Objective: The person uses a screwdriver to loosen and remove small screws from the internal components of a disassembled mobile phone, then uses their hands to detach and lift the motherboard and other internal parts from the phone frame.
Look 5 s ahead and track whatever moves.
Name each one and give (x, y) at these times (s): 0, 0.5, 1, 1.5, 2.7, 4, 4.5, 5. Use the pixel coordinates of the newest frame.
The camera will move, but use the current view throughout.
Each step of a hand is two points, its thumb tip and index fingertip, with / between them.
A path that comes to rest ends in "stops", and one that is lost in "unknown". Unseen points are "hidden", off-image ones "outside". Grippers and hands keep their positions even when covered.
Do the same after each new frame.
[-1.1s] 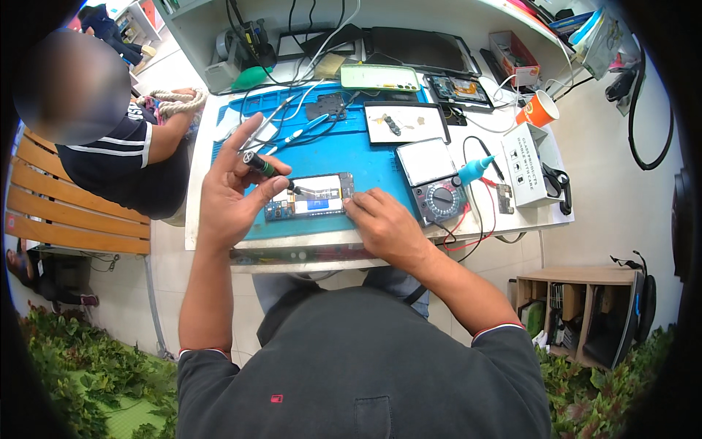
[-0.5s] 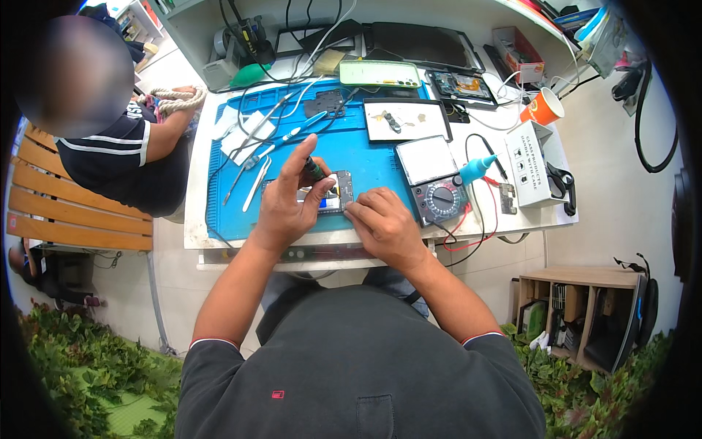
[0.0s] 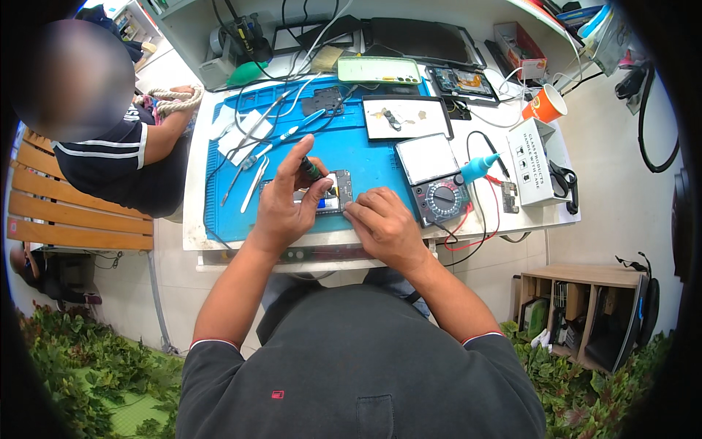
black and green precision screwdriver: (311, 170) (309, 170) (327, 178) (335, 183) (331, 170) stops
left hand: (330, 184)/(309, 135) (328, 183)/(307, 135) (333, 192)/(335, 148) (341, 199)/(348, 159) (337, 191)/(346, 149) (333, 190)/(353, 149) (335, 191)/(351, 149) (336, 190)/(348, 145)
right hand: (348, 217)/(350, 207) (350, 217)/(349, 208) (349, 218)/(350, 208) (350, 218)/(350, 208) (360, 202)/(351, 193) (355, 200)/(350, 192) (348, 202)/(347, 194) (342, 199)/(347, 194)

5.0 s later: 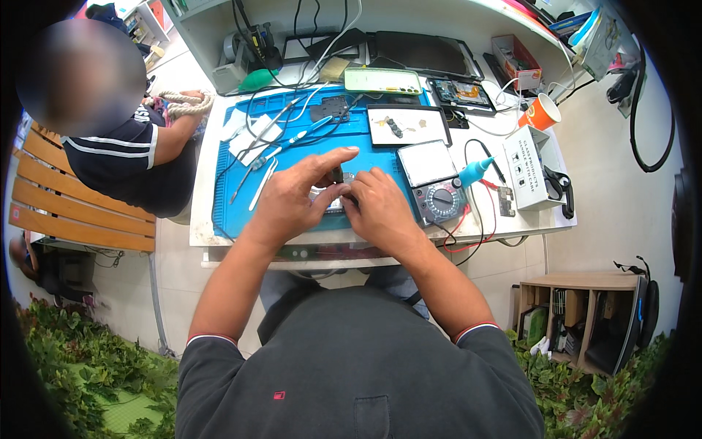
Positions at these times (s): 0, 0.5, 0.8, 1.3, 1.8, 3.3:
black and green precision screwdriver: (338, 176) (327, 172) (320, 170) (310, 156) (281, 129) (234, 197)
left hand: (341, 191)/(354, 148) (340, 187)/(332, 140) (335, 186)/(317, 137) (327, 169)/(304, 117) (299, 141)/(271, 94) (235, 217)/(231, 173)
right hand: (346, 202)/(350, 196) (351, 199)/(352, 197) (352, 203)/(352, 198) (339, 187)/(337, 178) (313, 157)/(313, 150) (328, 214)/(316, 173)

